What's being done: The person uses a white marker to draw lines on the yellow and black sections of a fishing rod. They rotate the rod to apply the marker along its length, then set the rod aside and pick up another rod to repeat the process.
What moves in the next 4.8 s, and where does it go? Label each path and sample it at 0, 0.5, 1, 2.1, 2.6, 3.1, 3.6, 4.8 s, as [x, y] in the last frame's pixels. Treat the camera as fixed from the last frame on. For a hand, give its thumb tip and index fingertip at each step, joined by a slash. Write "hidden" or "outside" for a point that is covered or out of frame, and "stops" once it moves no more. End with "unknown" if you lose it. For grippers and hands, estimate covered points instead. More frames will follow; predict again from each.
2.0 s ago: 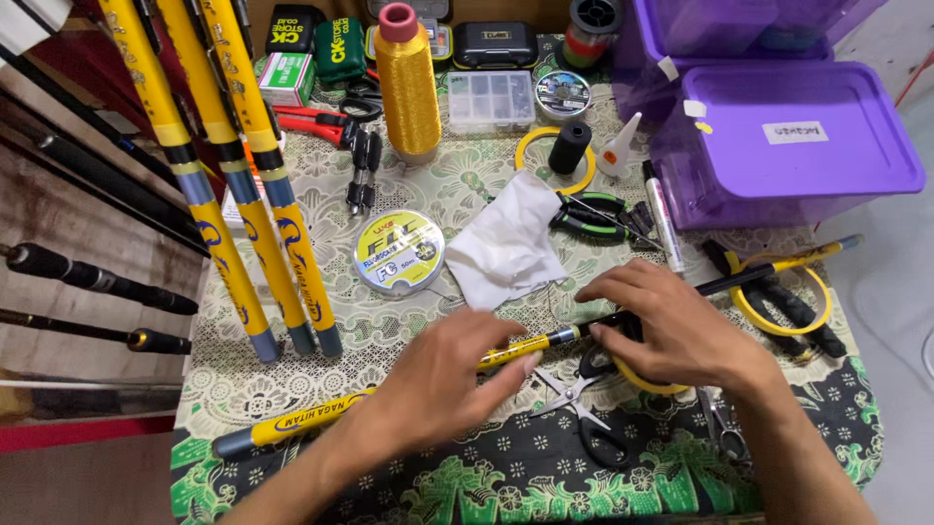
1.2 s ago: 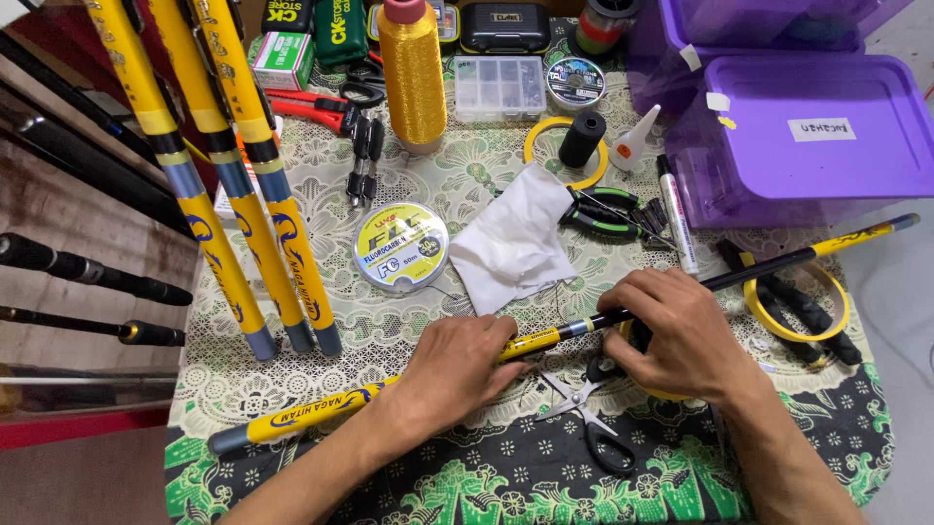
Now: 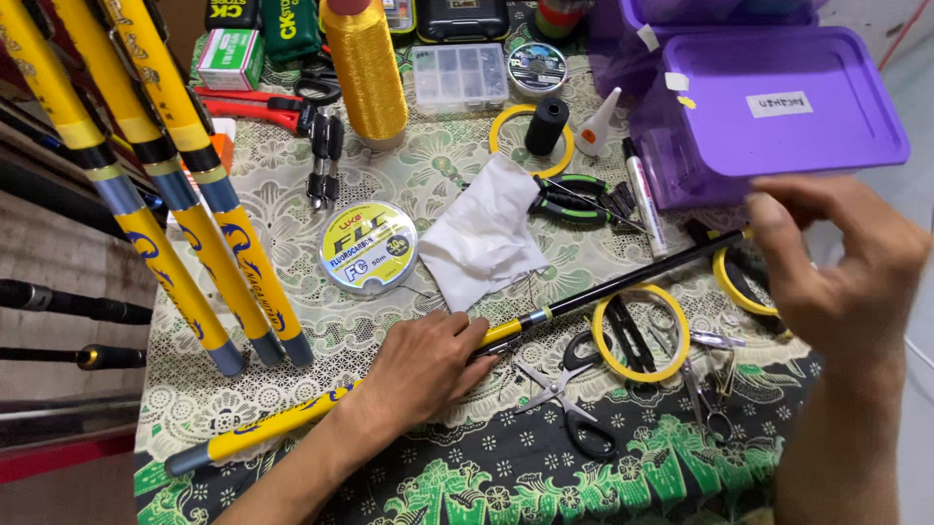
yellow and black fishing rod: [531, 319] [532, 322] [530, 325] [499, 344] [496, 347] [506, 343] stops
white marker pen: [645, 201] [640, 191] [653, 201] [595, 278] [563, 312] [572, 315] [575, 318] [671, 304]
black marker cap: [630, 147] [629, 147] [615, 162] [520, 334] [486, 338] [486, 331] [489, 334] hidden
left hand: [495, 361]/[473, 337] [497, 362]/[473, 340] [499, 362]/[476, 338] [511, 374]/[485, 324] [498, 355]/[486, 328] [494, 335]/[489, 320] [500, 338]/[489, 331] [488, 365]/[447, 386]
right hand: [766, 197]/[757, 192] [656, 222]/[663, 215] [654, 219]/[676, 201] [578, 278]/[574, 273] [546, 305]/[534, 304] [541, 319]/[531, 307] [538, 325]/[522, 315] [638, 314]/[609, 301]

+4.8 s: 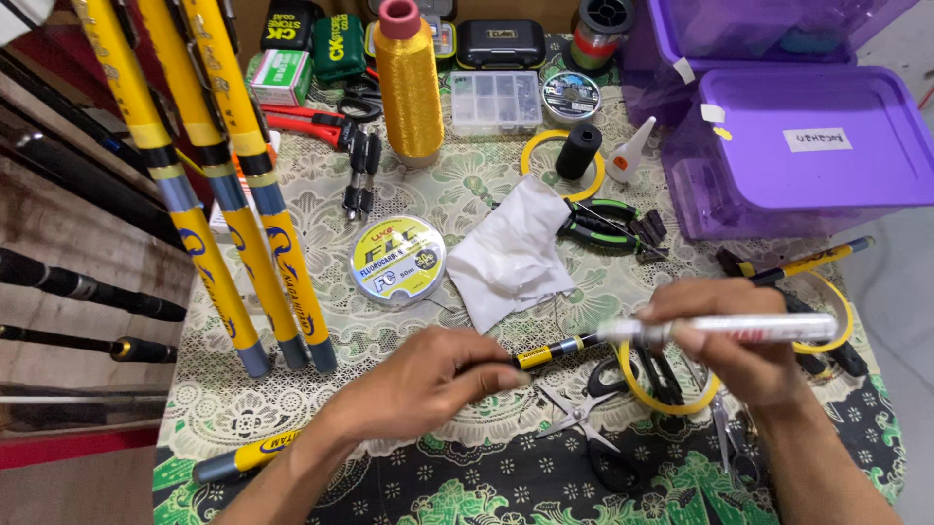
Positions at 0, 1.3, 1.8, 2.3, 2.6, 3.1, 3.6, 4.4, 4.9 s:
white marker pen: [712, 330] [668, 300] [669, 308] [665, 316] [675, 315] [685, 308] [676, 321] [665, 329] [662, 338]
left hand: [520, 380]/[477, 399] [453, 325]/[460, 305] [538, 366]/[508, 338] [531, 384]/[510, 362] [532, 375]/[510, 358] [534, 383]/[512, 355] [522, 375]/[503, 356] stops
right hand: [677, 338]/[646, 323] [632, 288]/[612, 260] [620, 296]/[602, 267] [601, 311]/[591, 288] [602, 317]/[597, 300] [612, 313]/[605, 310] [604, 322]/[592, 317] [588, 335]/[586, 335] [589, 339]/[580, 321]

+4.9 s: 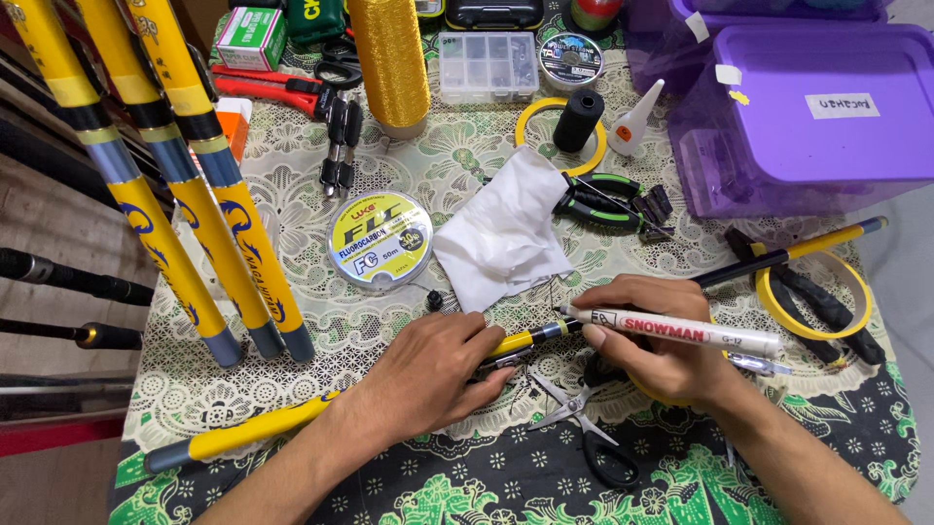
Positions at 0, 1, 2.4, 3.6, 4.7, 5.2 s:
right hand: [586, 328]/[575, 308] [584, 323]/[580, 325] [587, 323]/[582, 326] [584, 322]/[580, 322] [583, 319]/[579, 322] [583, 320]/[582, 329]

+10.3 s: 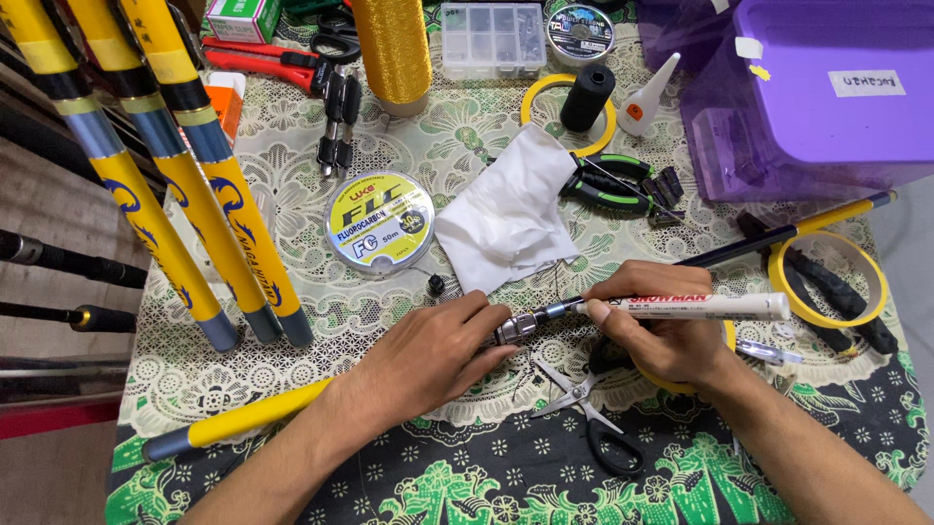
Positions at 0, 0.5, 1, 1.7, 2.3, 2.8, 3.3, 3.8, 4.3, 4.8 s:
yellow and black fishing rod: [549, 312] [549, 311] [549, 310] [549, 311] [549, 311] [549, 308] [572, 346] stops
white marker pen: [680, 308] [677, 307] [676, 306] [674, 304] [676, 303] [778, 303] [873, 319] [719, 360] [712, 362] [709, 362]
left hand: [506, 347]/[510, 314] [507, 344]/[506, 314] [506, 341]/[505, 314] [505, 342]/[504, 315] [507, 343]/[503, 314] [511, 340]/[494, 312] [530, 376]/[516, 347] [530, 376]/[518, 347] [529, 371]/[518, 342] [527, 368]/[516, 342]
right hand: [591, 300]/[583, 300] [588, 298]/[579, 303] [586, 303]/[580, 311] [586, 302]/[580, 310] [588, 295]/[584, 303] [676, 293]/[656, 271] [820, 315]/[806, 275] [629, 355]/[613, 344] [626, 347]/[615, 343] [620, 346]/[612, 339]

